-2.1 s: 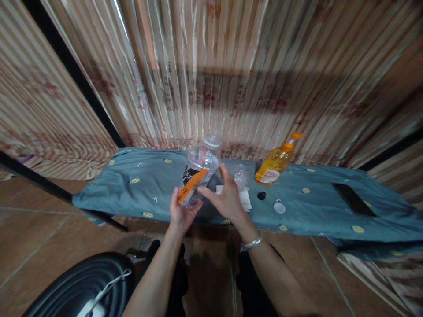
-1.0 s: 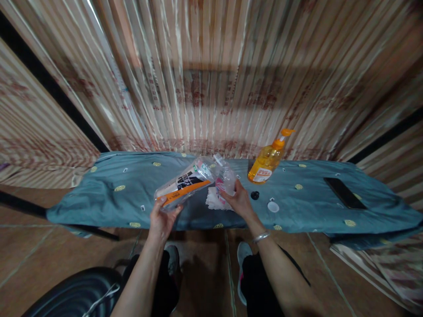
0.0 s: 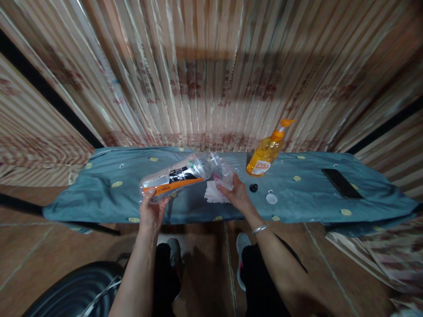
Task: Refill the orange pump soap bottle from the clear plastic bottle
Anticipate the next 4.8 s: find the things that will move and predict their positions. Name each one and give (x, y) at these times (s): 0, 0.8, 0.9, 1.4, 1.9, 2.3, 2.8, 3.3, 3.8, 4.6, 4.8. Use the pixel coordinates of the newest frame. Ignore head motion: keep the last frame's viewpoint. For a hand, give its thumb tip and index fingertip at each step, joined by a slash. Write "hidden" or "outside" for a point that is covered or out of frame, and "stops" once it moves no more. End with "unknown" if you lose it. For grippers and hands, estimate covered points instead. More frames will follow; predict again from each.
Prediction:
large clear bottle with silver and orange label: (176, 177) (176, 173) (177, 173) (175, 173) (175, 173) (174, 173) (172, 173) stops
left hand: (156, 187)/(156, 184) (154, 182)/(152, 179) (155, 182)/(153, 179) (154, 183)/(151, 179) (154, 184)/(152, 180) (154, 183)/(151, 181) (151, 183)/(144, 176) (151, 183)/(140, 174) (151, 181)/(140, 170) (152, 179)/(139, 165) (153, 180)/(136, 165)

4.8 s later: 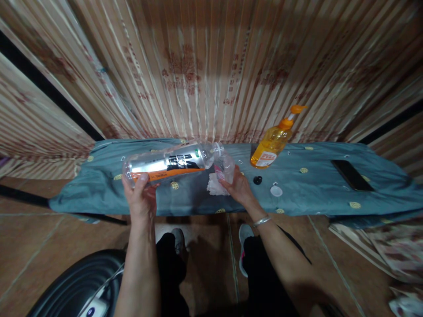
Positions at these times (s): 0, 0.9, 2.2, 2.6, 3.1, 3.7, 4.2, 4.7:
left hand: (151, 173)/(134, 157) (151, 173)/(136, 163) (154, 175)/(136, 162) (152, 175)/(137, 164) (151, 175)/(135, 164) (152, 174)/(133, 161) (151, 174)/(134, 164) (151, 175)/(135, 167)

